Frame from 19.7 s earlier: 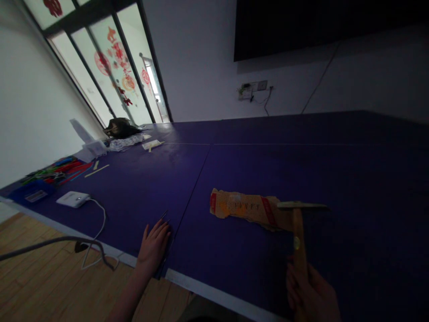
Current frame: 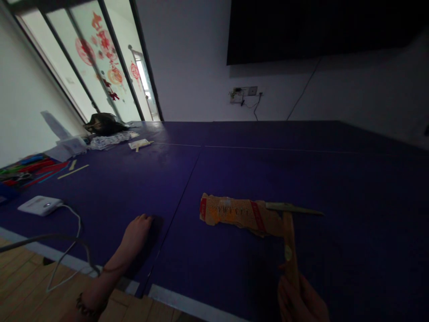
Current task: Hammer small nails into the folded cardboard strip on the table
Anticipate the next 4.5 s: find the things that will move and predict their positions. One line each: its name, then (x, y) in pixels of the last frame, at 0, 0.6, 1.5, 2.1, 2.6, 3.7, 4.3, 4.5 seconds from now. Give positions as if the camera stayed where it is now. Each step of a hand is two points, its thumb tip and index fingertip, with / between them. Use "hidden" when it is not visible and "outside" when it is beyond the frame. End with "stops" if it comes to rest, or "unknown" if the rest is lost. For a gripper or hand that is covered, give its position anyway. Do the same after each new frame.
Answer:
hammer with wooden handle: (289, 240) (277, 239) (280, 240) (279, 239) (279, 239) (278, 239) (261, 233) (239, 230)
small nail: hidden (205, 201) (217, 209) (217, 208) stops
left hand: (145, 225)/(151, 226) (206, 202)/(208, 204) (217, 212)/(216, 212) (216, 211)/(215, 213) (217, 211)/(218, 212) stops
right hand: (281, 276)/(279, 271) (274, 271)/(270, 268) (274, 270)/(273, 269) (275, 271)/(273, 269) (274, 271)/(272, 269) (274, 270)/(272, 269) (255, 269)/(252, 263) (240, 263)/(237, 256)

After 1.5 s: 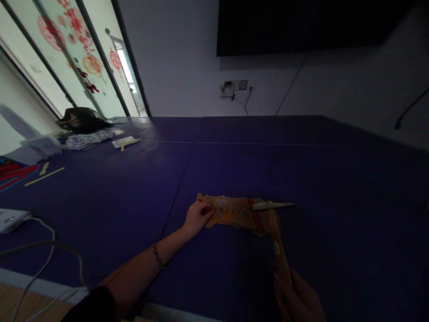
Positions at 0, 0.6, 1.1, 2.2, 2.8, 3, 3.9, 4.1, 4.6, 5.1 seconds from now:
hammer with wooden handle: (277, 237) (277, 237) (276, 236) (275, 236) (259, 233) (237, 232) (232, 231) (229, 233) (229, 234) (250, 234)
right hand: (273, 270)/(271, 267) (274, 271)/(271, 267) (274, 271)/(270, 267) (273, 270)/(270, 267) (256, 274)/(251, 265) (240, 268)/(235, 259) (234, 263)/(233, 249) (234, 267)/(232, 252) (232, 267)/(233, 252) (249, 271)/(247, 259)

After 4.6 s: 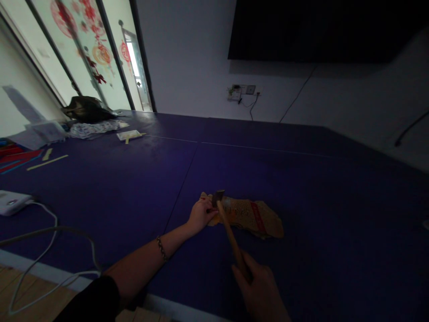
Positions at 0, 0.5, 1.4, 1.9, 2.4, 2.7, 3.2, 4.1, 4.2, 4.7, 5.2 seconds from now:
hammer with wooden handle: (231, 234) (253, 235) (233, 235) (237, 236) (312, 244) (362, 249) (371, 251) (360, 250) (361, 252) (372, 264) (372, 264)
left hand: (217, 213)/(217, 215) (218, 212)/(218, 210) (220, 212)/(218, 213) (219, 212)/(217, 215) (216, 214)/(217, 208) (215, 214)/(217, 205) (215, 214)/(217, 205) (217, 215)/(218, 203) (218, 214)/(219, 201) (220, 215)/(220, 207) (222, 212)/(219, 214)
right hand: (233, 266)/(233, 252) (251, 270)/(247, 259) (237, 270)/(236, 256) (238, 271)/(236, 258) unknown

